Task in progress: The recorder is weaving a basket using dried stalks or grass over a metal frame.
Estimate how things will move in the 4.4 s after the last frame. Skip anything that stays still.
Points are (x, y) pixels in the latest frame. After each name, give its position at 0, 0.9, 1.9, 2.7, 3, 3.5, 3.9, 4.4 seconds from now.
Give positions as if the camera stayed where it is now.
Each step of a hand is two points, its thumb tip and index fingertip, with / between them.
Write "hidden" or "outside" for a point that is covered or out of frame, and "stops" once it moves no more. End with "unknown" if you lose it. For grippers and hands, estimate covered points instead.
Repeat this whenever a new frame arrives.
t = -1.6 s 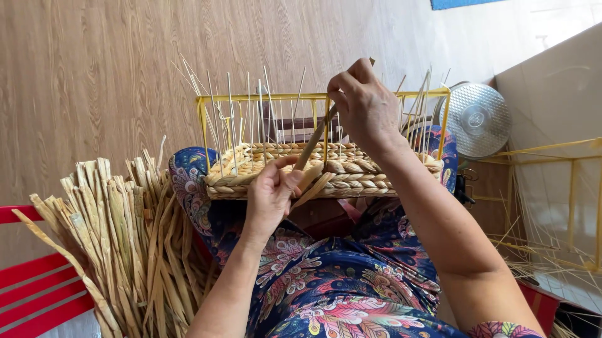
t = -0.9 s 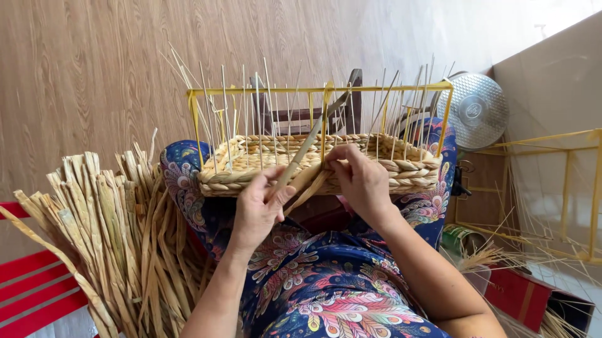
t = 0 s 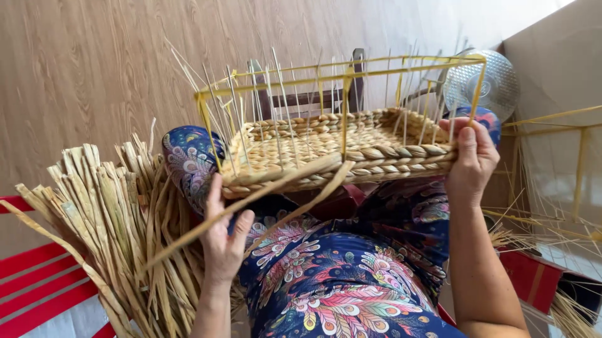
dried stalk with greenish tip: (235, 207) (195, 227) (232, 200) (295, 184) (192, 120) (213, 154) (208, 198) (201, 202)
thin tan dried stalk: (299, 212) hidden hidden hidden (232, 235) (273, 205) (305, 182) hidden
left hand: (252, 216)/(216, 179) (299, 194)/(295, 186) (311, 180)/(312, 155) (286, 197)/(290, 184) (275, 168)/(290, 168) (315, 182)/(315, 162) (292, 194)/(278, 180) (253, 206)/(250, 196)
right hand: (465, 129)/(452, 124) (335, 175)/(329, 154) (327, 163)/(323, 156) (319, 175)/(314, 160) (314, 169)/(316, 162) (317, 169)/(312, 160) (313, 161)/(315, 154) (303, 183)/(297, 169)

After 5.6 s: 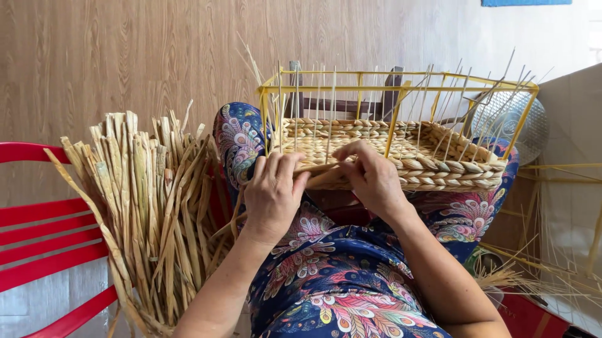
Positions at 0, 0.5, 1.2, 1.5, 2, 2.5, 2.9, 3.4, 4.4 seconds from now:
dried stalk with greenish tip: (312, 170) (267, 208) (267, 208) (267, 208) (267, 208) (274, 205) (279, 203) (285, 201) (256, 210)
thin tan dried stalk: (235, 214) (255, 222) (255, 222) (255, 222) hidden hidden hidden hidden hidden
long tan dried stalk: hidden hidden (206, 146) (189, 129) (329, 164) (342, 171) (331, 175) (296, 176) (266, 194)
left hand: (307, 173)/(299, 161) (189, 154)/(186, 154) (205, 149)/(202, 149) (195, 136)/(202, 136) (322, 170)/(328, 161) (339, 187)/(345, 162) (324, 181)/(328, 177) (275, 183)/(271, 181) (344, 171)/(337, 168)
right hand: (341, 164)/(341, 155) (376, 166)/(369, 155) (375, 177)/(367, 175) (361, 177)/(354, 164) (348, 181)/(349, 157) (348, 176)/(351, 168) (354, 155)/(356, 141) (352, 159)/(356, 156) (351, 183)/(353, 177)

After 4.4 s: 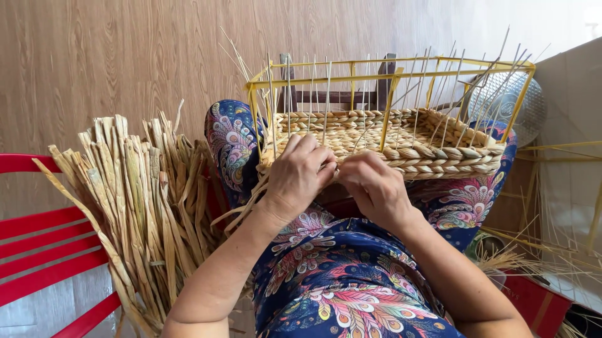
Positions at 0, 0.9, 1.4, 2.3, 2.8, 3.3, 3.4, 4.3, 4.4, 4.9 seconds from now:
dried stalk with greenish tip: (246, 208) (232, 208) (251, 146) (238, 176) (243, 167) (230, 153) (230, 176) (228, 191) (220, 202) (285, 165)
thin tan dried stalk: hidden hidden hidden hidden hidden (225, 197) (198, 209) (194, 227) (201, 226) (229, 222)
long tan dried stalk: (256, 192) hidden hidden hidden hidden (214, 190) (220, 205) (184, 216) (185, 221) (228, 224)
left hand: (334, 164)/(327, 161) (307, 169)/(304, 173) (313, 165)/(305, 162) (303, 184)/(294, 160) (284, 173)/(276, 158) (307, 144)/(309, 133) (298, 145)/(304, 139) (286, 186)/(288, 156) (278, 178)/(287, 158) (266, 181)/(267, 170)
right hand: (342, 176)/(343, 170) (324, 163)/(321, 156) (329, 155)/(332, 149) (322, 152)/(326, 144) (304, 162)/(304, 153) (321, 154)/(322, 144) (321, 151)/(321, 144) (313, 149)/(316, 137) (314, 151)/(314, 144) (305, 167)/(294, 149)

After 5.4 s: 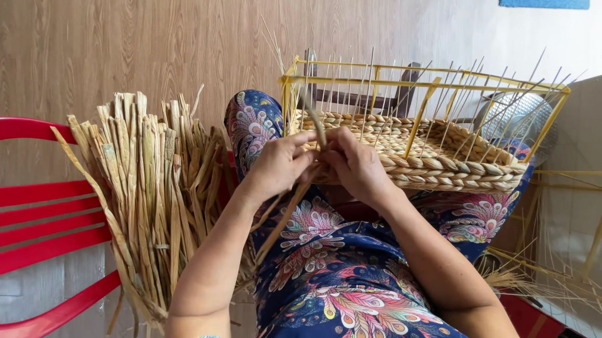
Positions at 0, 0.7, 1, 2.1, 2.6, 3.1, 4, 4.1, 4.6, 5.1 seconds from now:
dried stalk with greenish tip: (313, 117) (256, 160) (254, 159) (232, 159) (250, 164) (267, 168) (278, 116) (259, 137) (246, 142) (240, 127)
thin tan dried stalk: (268, 211) hidden hidden (176, 202) hidden hidden hidden hidden (265, 186) (208, 186)
long tan dried stalk: (284, 221) (307, 182) (295, 170) (153, 231) (200, 204) (251, 200) (264, 239) (265, 233) (270, 197) (214, 218)
left hand: (315, 153)/(320, 144) (324, 197)/(296, 158) (284, 177)/(286, 163) (278, 178)/(260, 123) (289, 178)/(284, 145) (255, 143)/(255, 140) (275, 131)/(288, 126) (262, 136)/(275, 134) (305, 232)/(296, 202) (270, 167)/(272, 160)
right hand: (327, 153)/(329, 143) (324, 144)/(324, 133) (310, 167)/(305, 148) (303, 152)/(300, 148) (309, 142)/(312, 135) (295, 154)/(298, 146) (295, 140)/(300, 145) (297, 141)/(299, 143) (266, 144)/(271, 136) (249, 138)/(262, 132)

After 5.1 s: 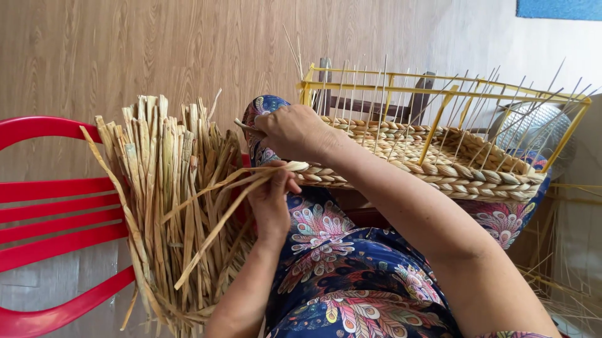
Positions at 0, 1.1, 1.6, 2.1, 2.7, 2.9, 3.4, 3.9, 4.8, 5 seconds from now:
dried stalk with greenish tip: (254, 130) (299, 188) (296, 190) (300, 179) (305, 141) (325, 146) (318, 156) (318, 156) (335, 154) (334, 152)
thin tan dried stalk: (221, 186) (250, 114) (309, 107) (347, 178) (338, 209) (338, 248) (337, 216) (337, 216) (356, 193) (347, 201)
long tan dried stalk: (226, 218) (260, 104) (306, 97) (376, 192) (349, 256) (336, 267) (340, 249) (340, 249) (369, 243) (367, 250)
left hand: (281, 170)/(283, 162) (299, 146)/(310, 143) (292, 167)/(302, 149) (290, 162)/(310, 157) (304, 153)/(309, 148) (318, 148)/(320, 147) (275, 135)/(281, 130) (166, 160)/(160, 160) (312, 151)/(311, 137) (313, 150)/(310, 143)
right hand: (262, 141)/(274, 135) (311, 142)/(317, 116) (324, 152)/(315, 130) (383, 209)/(380, 210) (325, 156)/(324, 133) (312, 183)/(308, 173) (345, 165)/(347, 159) (354, 177)/(345, 169) unknown

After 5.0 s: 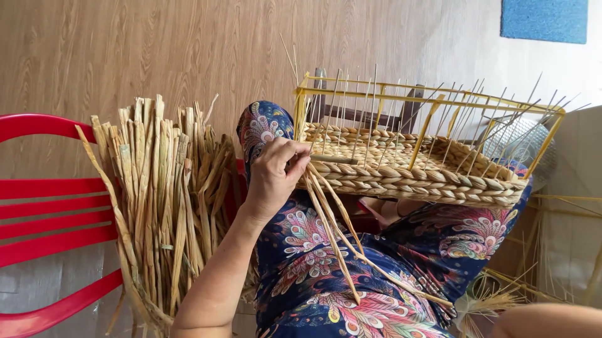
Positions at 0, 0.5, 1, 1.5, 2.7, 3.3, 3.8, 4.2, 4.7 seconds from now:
thin tan dried stalk: (340, 207) (327, 217) (333, 225) hidden hidden hidden hidden hidden hidden
long tan dried stalk: (359, 255) (319, 253) (318, 251) (440, 203) (439, 164) (429, 166) (444, 171) (438, 177) (449, 177)
long tan dried stalk: hidden (411, 188) (437, 185) (431, 189) (407, 170) (407, 165) (490, 216) (358, 177) (464, 153)
left hand: (309, 156)/(306, 149) (297, 168)/(297, 163) (306, 149)/(299, 142) (320, 165)/(327, 155) (328, 161)/(326, 159) (321, 154)/(319, 139) (341, 171)/(340, 166) (326, 157)/(330, 146) (333, 161)/(342, 159)
right hand: (510, 216)/(523, 207) (317, 161)/(321, 147) (318, 192)/(310, 161) (362, 172)/(357, 162) (331, 192)/(336, 175) (342, 193)/(357, 166) (349, 174)/(353, 166) (349, 160)/(350, 146) (357, 172)/(359, 156)

